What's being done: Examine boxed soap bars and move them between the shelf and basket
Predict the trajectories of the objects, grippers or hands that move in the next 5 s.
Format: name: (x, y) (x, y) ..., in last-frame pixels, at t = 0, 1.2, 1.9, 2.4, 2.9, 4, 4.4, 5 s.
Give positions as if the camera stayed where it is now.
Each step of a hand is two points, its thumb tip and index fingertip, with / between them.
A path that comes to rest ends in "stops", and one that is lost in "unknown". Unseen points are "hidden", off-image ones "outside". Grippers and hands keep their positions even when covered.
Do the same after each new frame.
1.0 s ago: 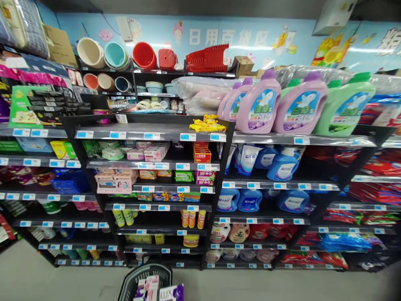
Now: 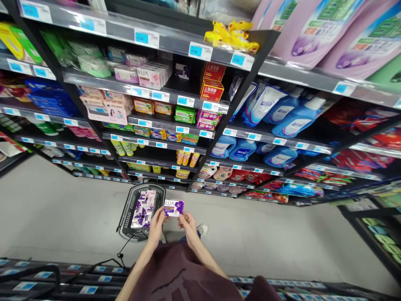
purple and white LUX soap box: (174, 208) (169, 207) (171, 209) (169, 210) hidden (152, 216) stops
right hand: (180, 215)/(179, 215) (175, 213)/(174, 213) (176, 215)/(179, 216) (171, 218)/(177, 216) (164, 227)/(167, 218) (162, 230)/(164, 223) stops

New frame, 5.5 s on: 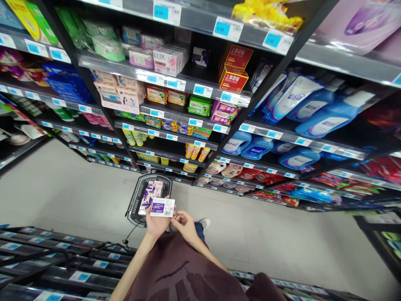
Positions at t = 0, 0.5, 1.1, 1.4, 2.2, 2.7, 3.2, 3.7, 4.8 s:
purple and white LUX soap box: (163, 207) (164, 206) (167, 207) (175, 210) (187, 209) (187, 209) (187, 209) (179, 208) (178, 206)
left hand: (154, 205)/(168, 196) (153, 206)/(167, 198) (157, 205)/(170, 201) (173, 207)/(178, 205) (180, 212)/(181, 206) (179, 212)/(181, 207) (180, 219)/(179, 204) (180, 216)/(175, 198) (168, 201)/(172, 202)
right hand: (172, 220)/(173, 217) (173, 219)/(174, 217) (178, 215)/(180, 213) (175, 221)/(179, 201) (194, 206)/(193, 205) (195, 205)/(192, 206) (197, 206)/(192, 204) (188, 208)/(182, 209) (188, 209)/(185, 210)

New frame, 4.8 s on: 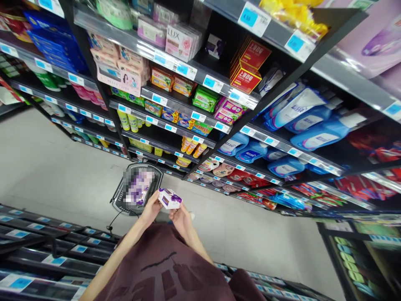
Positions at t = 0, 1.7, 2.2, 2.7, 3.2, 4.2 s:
purple and white LUX soap box: (170, 199) (165, 199) (168, 195) (174, 197) (186, 202) (182, 202)
left hand: (160, 192)/(164, 194) (160, 193)/(159, 188) (160, 197)/(157, 192) (173, 206)/(167, 195) (174, 210)/(168, 197) (175, 210)/(173, 200)
right hand: (180, 203)/(177, 203) (163, 213)/(170, 199) (174, 205)/(179, 193) (181, 200)/(185, 190) (196, 197)/(181, 191) (192, 196)/(176, 191)

